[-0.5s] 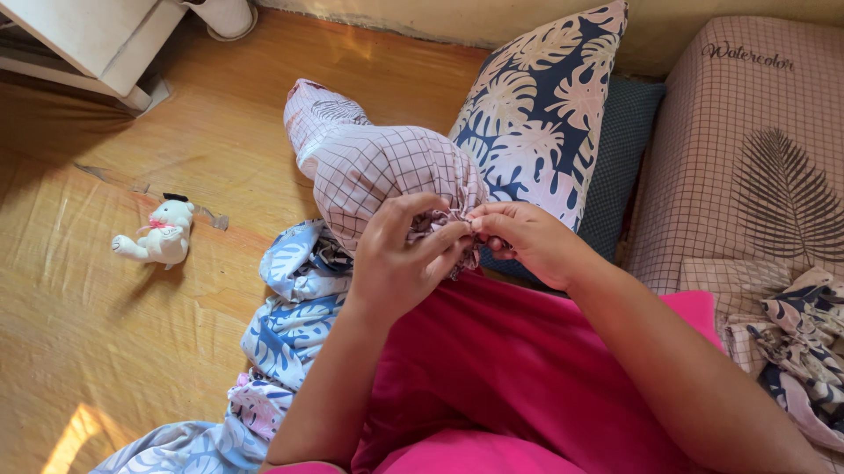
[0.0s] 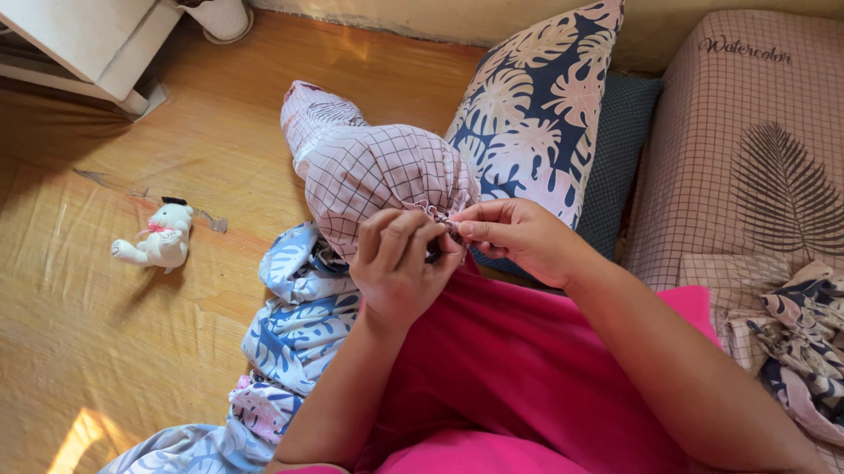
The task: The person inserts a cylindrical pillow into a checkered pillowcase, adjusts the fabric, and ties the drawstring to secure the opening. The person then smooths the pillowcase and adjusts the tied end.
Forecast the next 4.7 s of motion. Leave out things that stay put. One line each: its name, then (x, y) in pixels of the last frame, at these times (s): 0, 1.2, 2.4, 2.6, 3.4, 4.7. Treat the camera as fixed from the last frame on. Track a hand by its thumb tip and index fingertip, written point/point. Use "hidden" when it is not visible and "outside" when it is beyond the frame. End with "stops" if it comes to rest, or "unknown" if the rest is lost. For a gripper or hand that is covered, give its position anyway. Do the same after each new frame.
bolster pillow in pink checkered pillowcase: (369, 165) (373, 171) (599, 197) (608, 196) (609, 78) (734, 89)
left hand: (440, 226)/(437, 225) (332, 191)/(330, 170) (374, 183)/(365, 195) (376, 182)/(372, 195) (301, 41)/outside (560, 233)/(565, 208)
right hand: (466, 228)/(451, 228) (456, 244)/(459, 196) (696, 182)/(734, 154) (658, 162)/(695, 119) (593, 160)/(598, 148) (649, 130)/(652, 130)

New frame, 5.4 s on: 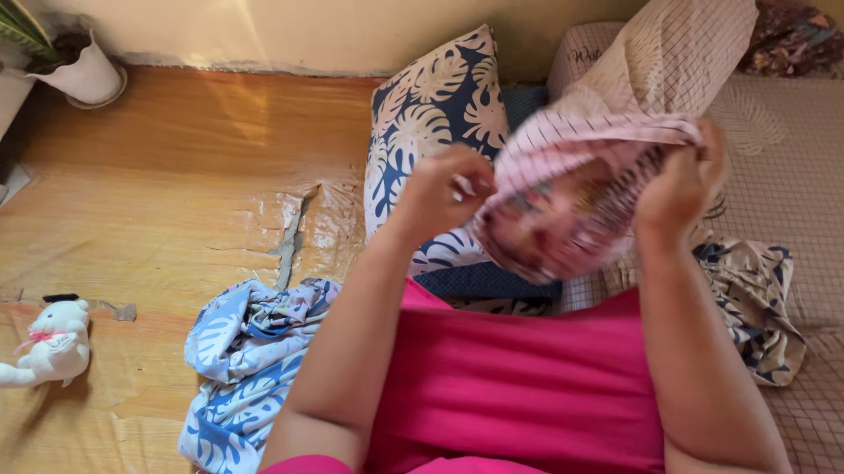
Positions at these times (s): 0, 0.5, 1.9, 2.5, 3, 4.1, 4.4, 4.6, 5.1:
bolster pillow in pink checkered pillowcase: (640, 105) (635, 100) (686, 103) (731, 149) (838, 180) outside (827, 200) (814, 197) (806, 195)
left hand: (490, 201)/(486, 178) (493, 205)/(479, 210) (531, 250)/(526, 270) (612, 303)/(610, 290) (759, 316)/(740, 278) (621, 304)/(604, 334) (577, 267)/(572, 299) (589, 254)/(593, 279) (666, 296)/(677, 215)
right hand: (682, 130)/(667, 137) (688, 108)/(678, 124) (522, 218)/(559, 130) (610, 274)/(602, 289) (628, 357)/(645, 343) outside outside outside (805, 341)/(795, 307)

